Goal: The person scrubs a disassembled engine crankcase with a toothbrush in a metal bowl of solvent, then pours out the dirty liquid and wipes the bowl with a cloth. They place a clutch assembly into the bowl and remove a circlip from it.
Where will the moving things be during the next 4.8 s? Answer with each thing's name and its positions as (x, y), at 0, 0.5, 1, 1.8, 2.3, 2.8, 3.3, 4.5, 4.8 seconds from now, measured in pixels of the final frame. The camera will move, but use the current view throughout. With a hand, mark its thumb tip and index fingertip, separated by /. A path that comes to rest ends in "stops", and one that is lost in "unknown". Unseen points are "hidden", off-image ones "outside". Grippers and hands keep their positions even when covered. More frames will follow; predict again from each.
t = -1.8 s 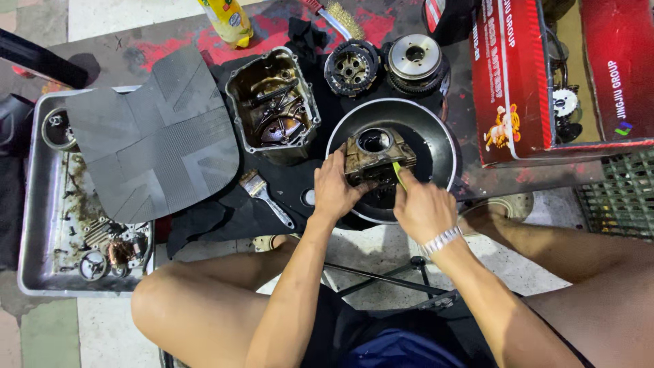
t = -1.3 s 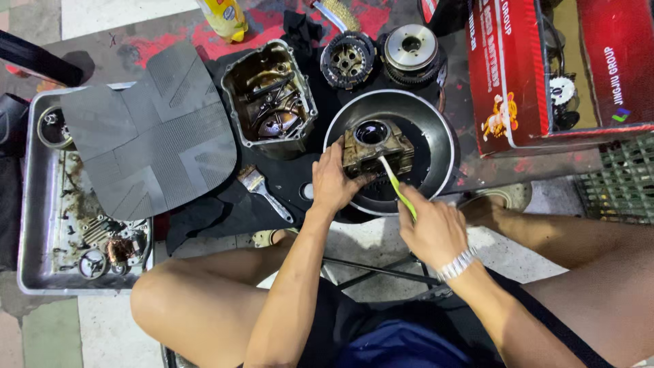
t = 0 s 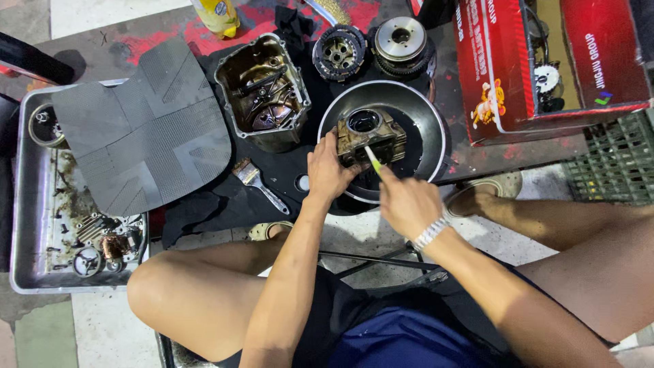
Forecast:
grimy metal engine casing: (369, 139) (371, 139) (372, 138) (373, 139) (373, 138) (374, 142) (388, 144) stops
green and white toothbrush: (376, 165) (377, 171) (402, 169) (404, 168) (387, 146) (385, 153) (396, 152) (411, 181) (405, 193)
left hand: (367, 168)/(337, 128) (367, 167)/(337, 128) (370, 166)/(340, 129) (371, 166)/(340, 129) (372, 166)/(342, 131) (368, 171)/(343, 137) (383, 173)/(357, 137) (387, 174)/(355, 130) (387, 174)/(356, 129)
right hand: (387, 194)/(386, 177) (389, 198)/(388, 177) (398, 195)/(399, 181) (410, 183)/(412, 173) (394, 158)/(395, 150) (389, 160)/(391, 150) (403, 171)/(404, 160) (420, 199)/(417, 195) (415, 212)/(411, 206)

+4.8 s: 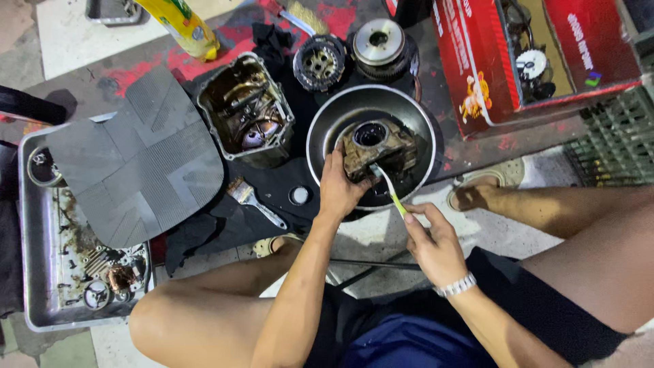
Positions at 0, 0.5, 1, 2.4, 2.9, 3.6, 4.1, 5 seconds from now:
grimy metal engine casing: (377, 151) (373, 150) (373, 145) (374, 146) (367, 154) (356, 133) (349, 141) (347, 131)
green and white toothbrush: (395, 198) (377, 180) (382, 179) (382, 182) (436, 182) (412, 166) (398, 164) (391, 167)
left hand: (376, 181)/(340, 139) (372, 179)/(340, 142) (372, 180)/(341, 144) (375, 177)/(343, 144) (360, 146)/(340, 126) (386, 159)/(329, 122) (352, 178)/(327, 119) (343, 170)/(327, 111)
right hand: (407, 217)/(403, 211) (386, 189)/(382, 187) (386, 190)/(383, 185) (390, 197)/(387, 192) (450, 204)/(447, 198) (420, 178)/(422, 167) (410, 180)/(405, 167) (408, 175)/(397, 165)

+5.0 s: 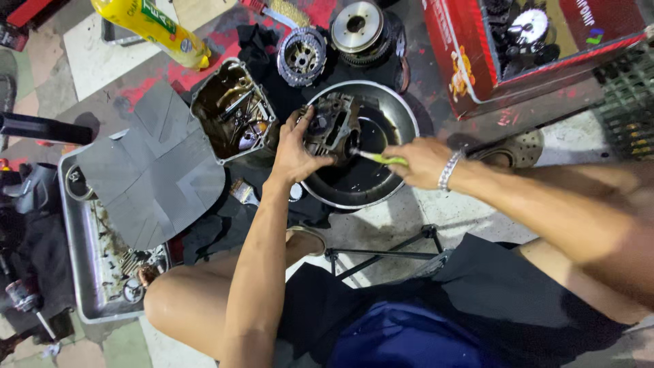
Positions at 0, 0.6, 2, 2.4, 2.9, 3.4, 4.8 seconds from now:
grimy metal engine casing: (331, 127) (339, 127) (353, 136) (354, 133) (351, 145) (344, 139) (360, 147)
green and white toothbrush: (378, 158) (378, 154) (382, 159) (386, 158) (396, 162) (416, 129) (397, 109)
left hand: (330, 165)/(309, 108) (334, 157)/(320, 101) (361, 125)/(328, 111) (360, 130)/(326, 107) (354, 171)/(325, 113) (323, 153)/(313, 130) (326, 169)/(364, 142)
right hand: (395, 165)/(385, 156) (397, 164)/(388, 155) (405, 178)/(396, 153) (397, 174)/(393, 167) (411, 165)/(408, 164) (429, 139)/(438, 147) (384, 148)/(388, 136)

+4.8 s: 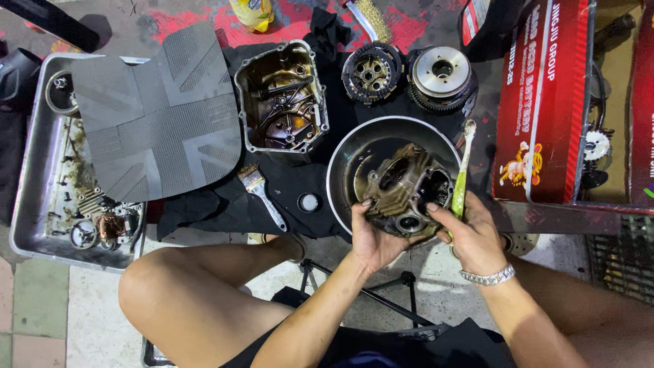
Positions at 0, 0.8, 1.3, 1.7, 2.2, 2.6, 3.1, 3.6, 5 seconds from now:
grimy metal engine casing: (407, 194) (422, 193) (425, 197) (421, 200) (419, 202) (417, 205) (416, 213) (389, 205) outside
green and white toothbrush: (462, 176) (462, 175) (462, 164) (456, 143) (450, 142) (452, 144) (444, 149) (441, 147) outside
left hand: (366, 202)/(409, 188) (385, 229)/(392, 172) (393, 236)/(387, 170) (402, 247)/(384, 169) (404, 254)/(379, 167) (407, 259)/(363, 167) (404, 269)/(364, 180) (401, 269)/(335, 178) outside
right hand: (433, 208)/(439, 195) (446, 210)/(442, 193) (448, 210)/(444, 193) (452, 214)/(448, 202) (446, 206)/(437, 194) (446, 198)/(430, 191) (443, 202)/(428, 194) (430, 193)/(425, 182) outside

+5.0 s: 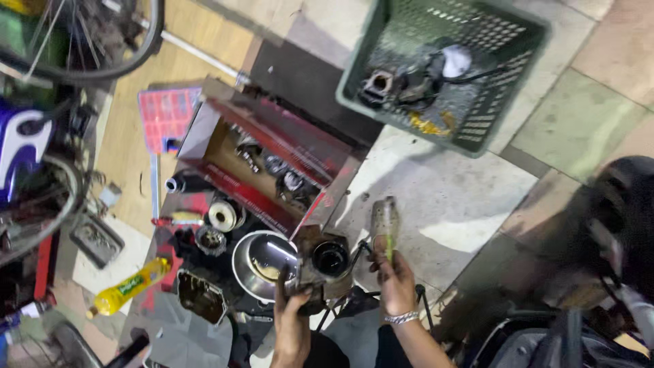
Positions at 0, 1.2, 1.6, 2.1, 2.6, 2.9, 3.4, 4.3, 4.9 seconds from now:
grimy metal engine casing: (325, 266) (401, 27) (403, 43) (403, 43) (403, 43) (403, 43) (403, 43) hidden hidden
green and white toothbrush: (389, 243) (451, 112) (456, 115) (403, 185) (310, 253) (310, 250) (279, 220) outside outside
round metal bowl: (267, 266) (267, 266) (267, 266) (267, 266) (268, 260) (255, 273) (201, 278) outside outside
left hand: (304, 293)/(285, 264) (419, 34)/(373, 37) (422, 56)/(385, 44) (353, 215)/(364, 215) (311, 272)/(314, 270) (304, 289)/(306, 286) (251, 315)/(255, 309) outside outside
right hand: (384, 260)/(383, 251) (448, 126)/(446, 130) (454, 127)/(449, 130) (393, 188)/(386, 188) (309, 260)/(310, 262) (309, 260)/(311, 260) (270, 236)/(278, 233) outside outside

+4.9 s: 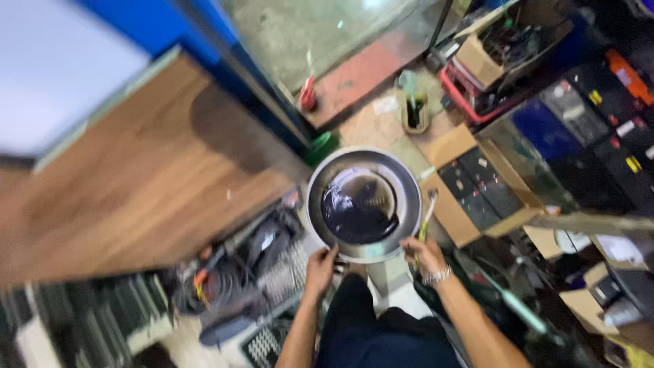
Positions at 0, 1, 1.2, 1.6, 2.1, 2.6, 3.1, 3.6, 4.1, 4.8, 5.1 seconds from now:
green and white toothbrush: (425, 223) (401, 152) (400, 147) (408, 137) (410, 139) (408, 143) (409, 144) (396, 137) (388, 181) (391, 155) (369, 172)
round metal bowl: (364, 204) (389, 120) (389, 117) (403, 105) (421, 99) (426, 100) (424, 101) (392, 100) (393, 136) (407, 88) (425, 78)
left hand: (338, 242)/(342, 250) (360, 121)/(360, 126) (360, 113)/(357, 117) (387, 90)/(377, 90) (422, 82)/(415, 79) (438, 88)/(434, 89) (433, 90)/(429, 90) (365, 98)/(359, 101) (361, 128)/(358, 132) (374, 94)/(379, 85) (387, 85)/(399, 66)
right hand: (404, 243)/(408, 243) (392, 148)/(394, 149) (392, 141)/(389, 146) (397, 129)/(394, 130) (403, 129)/(403, 124) (404, 135)/(406, 128) (404, 135)/(406, 129) (386, 125)/(383, 127) (376, 165)/(372, 169) (381, 147)/(378, 148) (361, 164)/(356, 164)

